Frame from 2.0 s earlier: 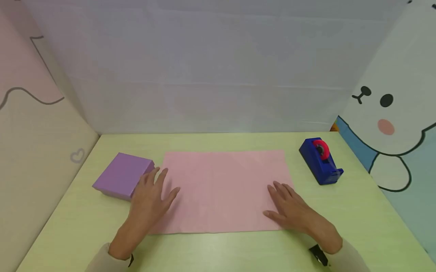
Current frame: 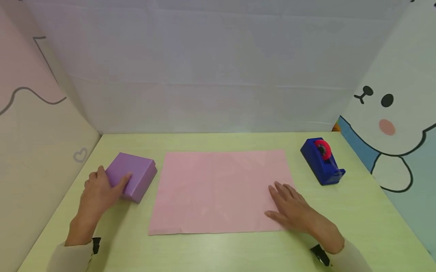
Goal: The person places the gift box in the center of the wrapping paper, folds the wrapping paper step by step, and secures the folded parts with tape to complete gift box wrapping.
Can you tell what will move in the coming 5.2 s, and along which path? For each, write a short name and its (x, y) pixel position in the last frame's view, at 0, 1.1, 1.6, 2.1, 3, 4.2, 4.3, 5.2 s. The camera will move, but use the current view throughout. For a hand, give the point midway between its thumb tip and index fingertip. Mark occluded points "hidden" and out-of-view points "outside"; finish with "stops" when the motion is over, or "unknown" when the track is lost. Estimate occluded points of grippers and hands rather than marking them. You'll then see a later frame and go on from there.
purple gift box: (127, 177) (128, 176) (130, 174) (134, 171) (173, 170) (217, 175) (219, 175) (227, 175)
left hand: (114, 174) (111, 178) (114, 169) (117, 166) (159, 163) (202, 165) (205, 165) (215, 162)

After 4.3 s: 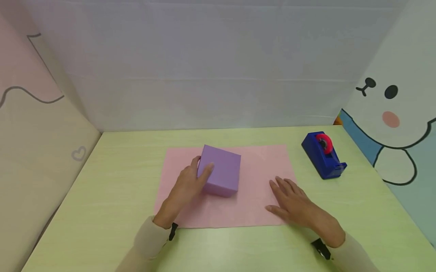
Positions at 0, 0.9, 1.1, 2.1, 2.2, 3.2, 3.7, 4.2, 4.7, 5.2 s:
purple gift box: (219, 171) (227, 171) (226, 172) (233, 173) stops
left hand: (205, 161) (214, 158) (216, 160) (228, 177) stops
right hand: (268, 194) (268, 194) (268, 194) (268, 194) (268, 193) (268, 194) (269, 194) (270, 191) (289, 185) (291, 188)

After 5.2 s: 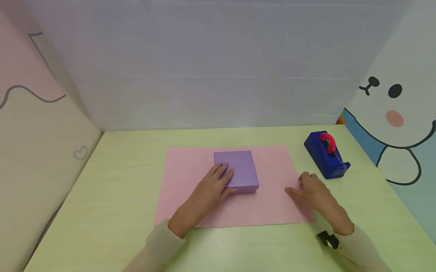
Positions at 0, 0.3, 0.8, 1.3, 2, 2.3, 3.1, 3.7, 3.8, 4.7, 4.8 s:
pink and blue wrapping paper: (230, 186) (230, 186) (231, 186) (231, 186) (230, 186) (227, 186) (218, 187) (213, 186) stops
left hand: (233, 180) (234, 180) (234, 179) (234, 180) (234, 181) (233, 181) (233, 181) (234, 181) (233, 181) (224, 176) (223, 176)
right hand: (294, 188) (295, 190) (294, 184) (295, 179) (290, 172) (281, 170) (255, 168) (240, 177) (242, 175) (241, 184) (240, 183)

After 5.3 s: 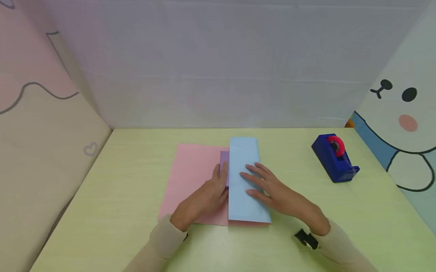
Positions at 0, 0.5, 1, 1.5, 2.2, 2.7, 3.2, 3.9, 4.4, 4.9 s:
left hand: (226, 174) (226, 175) (226, 175) (228, 176) (213, 181) (196, 179) (178, 187) (172, 189) (173, 186) (178, 186)

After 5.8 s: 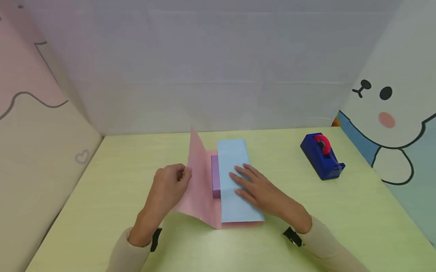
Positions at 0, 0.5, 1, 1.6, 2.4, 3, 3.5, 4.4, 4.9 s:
pink and blue wrapping paper: (221, 182) (226, 181) (233, 181) stops
left hand: (189, 176) (202, 170) (221, 172) (228, 172) (226, 184) (229, 183) stops
right hand: (233, 184) (233, 184) (233, 184) (234, 185) (240, 182) (241, 175) (243, 176) (240, 180) (246, 179)

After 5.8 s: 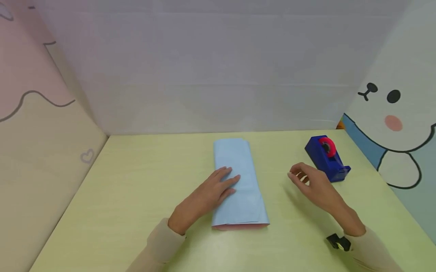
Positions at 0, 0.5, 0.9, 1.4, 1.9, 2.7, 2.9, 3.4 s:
strip of clear tape: hidden hidden (340, 162) (344, 169) (346, 175) stops
right hand: (288, 176) (314, 171) (342, 169) (349, 174) (347, 176) (341, 177) stops

